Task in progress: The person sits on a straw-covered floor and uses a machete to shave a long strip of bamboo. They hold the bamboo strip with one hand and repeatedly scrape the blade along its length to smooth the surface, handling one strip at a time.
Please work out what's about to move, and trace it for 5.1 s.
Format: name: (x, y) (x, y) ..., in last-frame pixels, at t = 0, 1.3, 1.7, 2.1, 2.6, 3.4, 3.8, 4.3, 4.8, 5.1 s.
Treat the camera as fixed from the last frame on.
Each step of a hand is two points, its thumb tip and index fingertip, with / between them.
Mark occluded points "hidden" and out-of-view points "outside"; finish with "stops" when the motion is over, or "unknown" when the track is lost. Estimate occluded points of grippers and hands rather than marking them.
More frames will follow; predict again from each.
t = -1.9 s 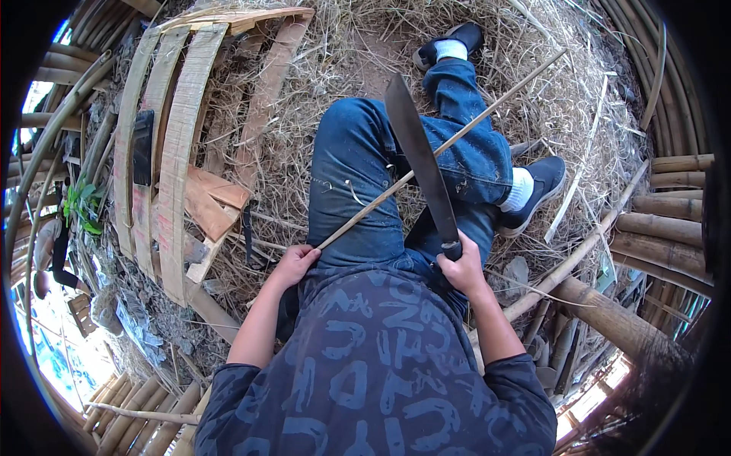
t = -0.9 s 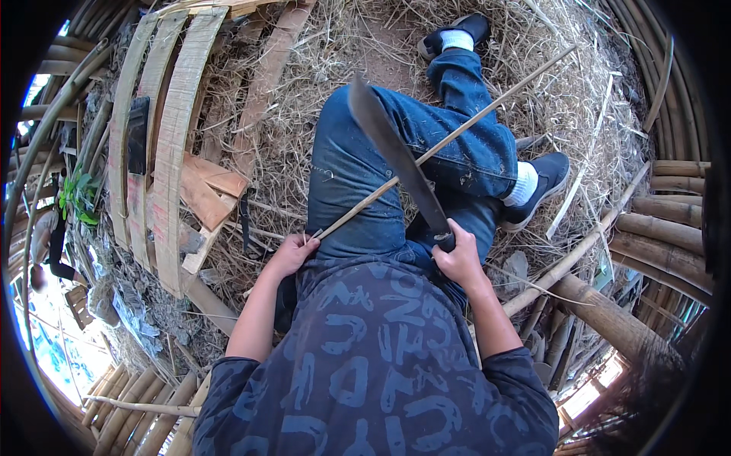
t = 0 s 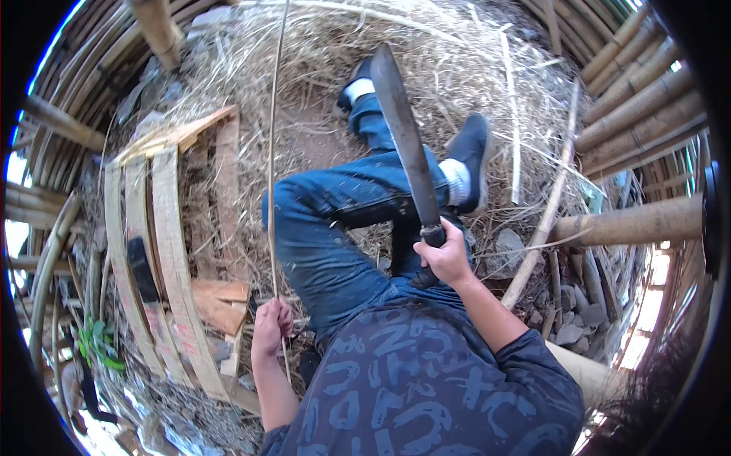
machete with black handle: (416, 165) (596, 121) (533, 81) (488, 73) (482, 75) (496, 84) (502, 90) (499, 92) (515, 96) (531, 99)
thin shaved bamboo stick: (271, 171) (394, 107) (385, 49) (374, 11) (410, 62) (357, 21) outside (341, 43) (441, 63) (456, 104)
left hand: (271, 296)/(280, 317) (348, 280)/(347, 299) (369, 86)/(380, 110) (381, 13)/(381, 22) (419, 62)/(429, 67) (363, 51)/(361, 44) (347, 36)/(345, 24) (341, 76)/(341, 71) (450, 63)/(442, 41) (396, 111)/(380, 79)
right hand: (416, 243)/(422, 236) (549, 211)/(551, 207) (494, 101)/(489, 99) (467, 94)/(463, 93) (460, 98)/(456, 97) (479, 113)/(468, 109) (497, 123)/(484, 116) (495, 125)/(484, 118) (504, 129)/(495, 121) (512, 133)/(507, 124)

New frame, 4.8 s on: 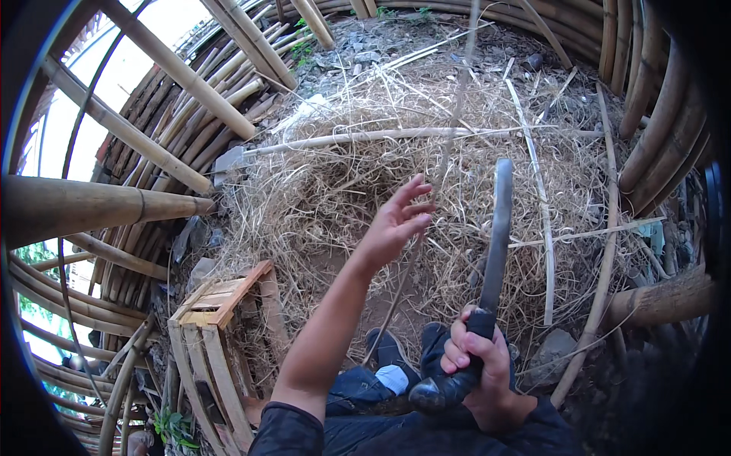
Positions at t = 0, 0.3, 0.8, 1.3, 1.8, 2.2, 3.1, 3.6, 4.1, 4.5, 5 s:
machete with black handle: (495, 268) (523, 253) (432, 234) (391, 144) (398, 171) (408, 156) (429, 140) (428, 136) (434, 150) (440, 190) (461, 254)
thin shaved bamboo stick: (437, 188) (476, 223) stops
wide flat bamboo strip: (377, 135) (377, 135) (377, 135) (377, 135) (377, 135) (377, 135) (377, 135) (377, 135) (341, 164) (363, 152) (363, 152)
left hand: (427, 219)/(417, 180) (394, 276)/(375, 238) (314, 410)/(295, 396) (317, 421)/(301, 413) (315, 418)/(302, 412) (316, 419)/(304, 413) (316, 420)/(304, 412) (320, 426)/(307, 418) (320, 426)/(307, 418) (313, 415)/(301, 409) (364, 183)/(361, 171)
right hand: (468, 335)/(468, 313) (484, 331)/(488, 305) (429, 318)/(436, 295) (414, 168)/(416, 161) (426, 191)/(429, 186) (434, 186)/(436, 178) (444, 158)/(456, 151) (463, 149)/(458, 135) (472, 158)/(466, 145) (472, 191)/(468, 181) (504, 277)/(506, 262)

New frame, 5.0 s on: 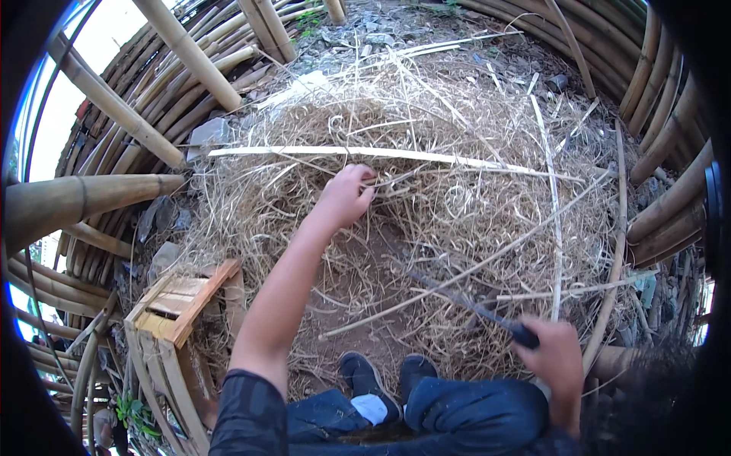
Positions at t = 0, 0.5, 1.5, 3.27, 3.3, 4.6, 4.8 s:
machete with black handle: (474, 308) (484, 349) (451, 356) (443, 353) (444, 352) (379, 326) (341, 399)
wide flat bamboo strip: (371, 152) (371, 168) (421, 239) (347, 338) (346, 330) (352, 386) (350, 415)
left hand: (367, 193)/(365, 177) (379, 179)/(377, 160) (327, 276)/(324, 254) outside outside outside outside
right hand: (517, 343)/(523, 326) (511, 376)/(514, 354) (484, 380)/(484, 358) (480, 360)/(477, 346) (481, 361)/(479, 347) (467, 377)/(480, 361) (425, 408)/(429, 398)

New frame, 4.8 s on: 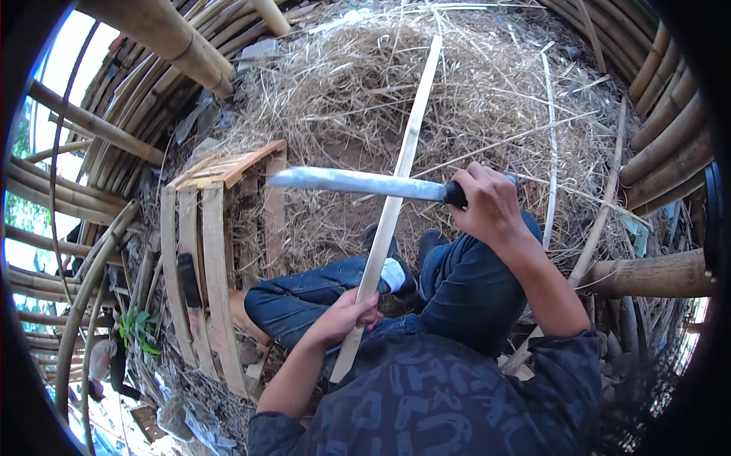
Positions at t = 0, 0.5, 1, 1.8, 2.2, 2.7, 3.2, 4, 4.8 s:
machete with black handle: (388, 186) (356, 213) (393, 180) (322, 282) (330, 292) (333, 320) (335, 323) (347, 311) (346, 304)
wide flat bamboo strip: (394, 203) (397, 218) (387, 249) (398, 242) (405, 192) (406, 204) (401, 217) (396, 237) (394, 236)
left hand: (376, 294)/(373, 307) (390, 287)/(399, 293) (361, 349)/(377, 362) (381, 332)/(381, 352) (376, 341)/(366, 358) (385, 355)/(373, 365) (386, 359)/(372, 368) (381, 353)/(373, 366) (371, 351)/(366, 366)
right hand: (456, 200)/(459, 181) (387, 257)/(397, 246) (391, 246)/(404, 240) (386, 310)/(395, 291) (385, 314)/(399, 296) (397, 324)/(397, 308) (401, 316)/(408, 305) (415, 299)/(420, 294) (399, 319)/(418, 307)

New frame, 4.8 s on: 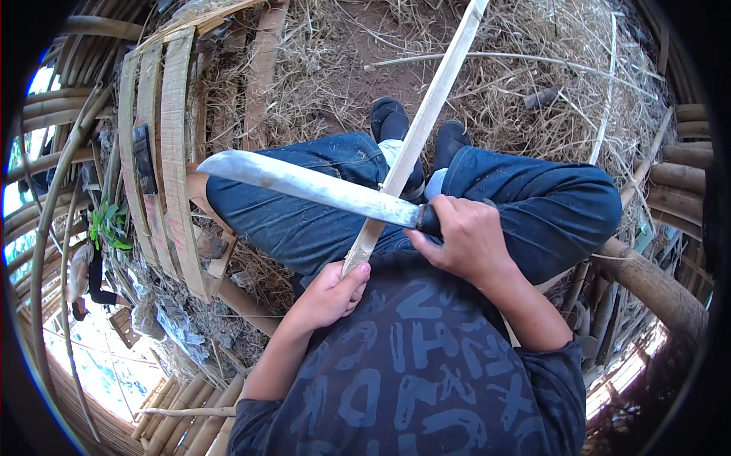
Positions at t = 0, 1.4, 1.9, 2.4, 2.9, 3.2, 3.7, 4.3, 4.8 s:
machete with black handle: (343, 195) (409, 84) (329, 202) (343, 191) (362, 175) (397, 116) (333, 179) (339, 178) (362, 157)
wide flat bamboo strip: (428, 114) (410, 132) (411, 135) (414, 133) (413, 134) (411, 136) (404, 128) stops
left hand: (366, 265)/(357, 286) (342, 282)/(336, 303) (350, 277)/(347, 297) (350, 278)/(349, 297) (347, 282)/(345, 301) (341, 284)/(338, 303) stops
right hand: (413, 230)/(442, 218) (463, 160)/(488, 161) (390, 223)/(427, 207) (408, 212)/(444, 194) (434, 197)/(467, 180) (469, 168)/(496, 160) (395, 209)/(433, 193) (398, 195)/(437, 179) (424, 179)/(462, 167)

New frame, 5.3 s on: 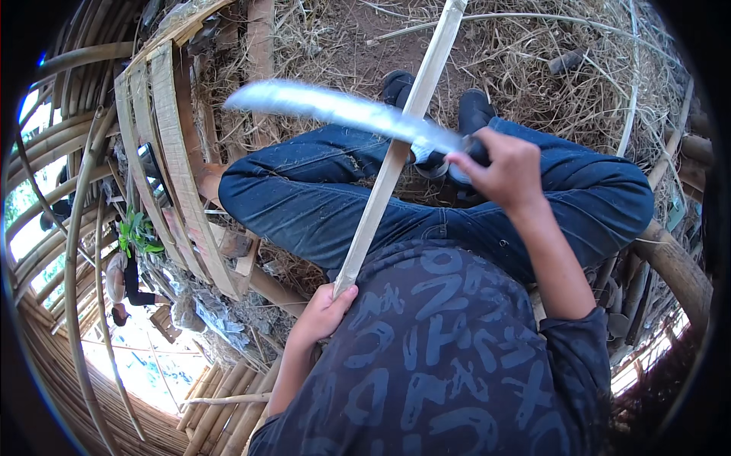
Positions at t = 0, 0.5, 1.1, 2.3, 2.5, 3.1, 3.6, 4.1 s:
machete with black handle: (371, 116) (348, 154) (430, 50) (382, 127) (402, 88) (350, 150) (377, 99) (417, 70)
wide flat bamboo strip: (412, 114) (410, 116) (415, 113) (420, 112) (421, 111) (417, 112) (423, 112) (431, 109)
left hand: (355, 288)/(356, 301) (356, 283)/(358, 293) (355, 284)/(357, 294) (361, 270)/(365, 280) stops
right hand: (446, 159)/(482, 152) (407, 173)/(449, 158) (479, 106)/(510, 118) (434, 142)/(473, 132) (464, 115)/(499, 115) (401, 164)/(438, 150) (434, 116)/(471, 106) (473, 96)/(510, 93)

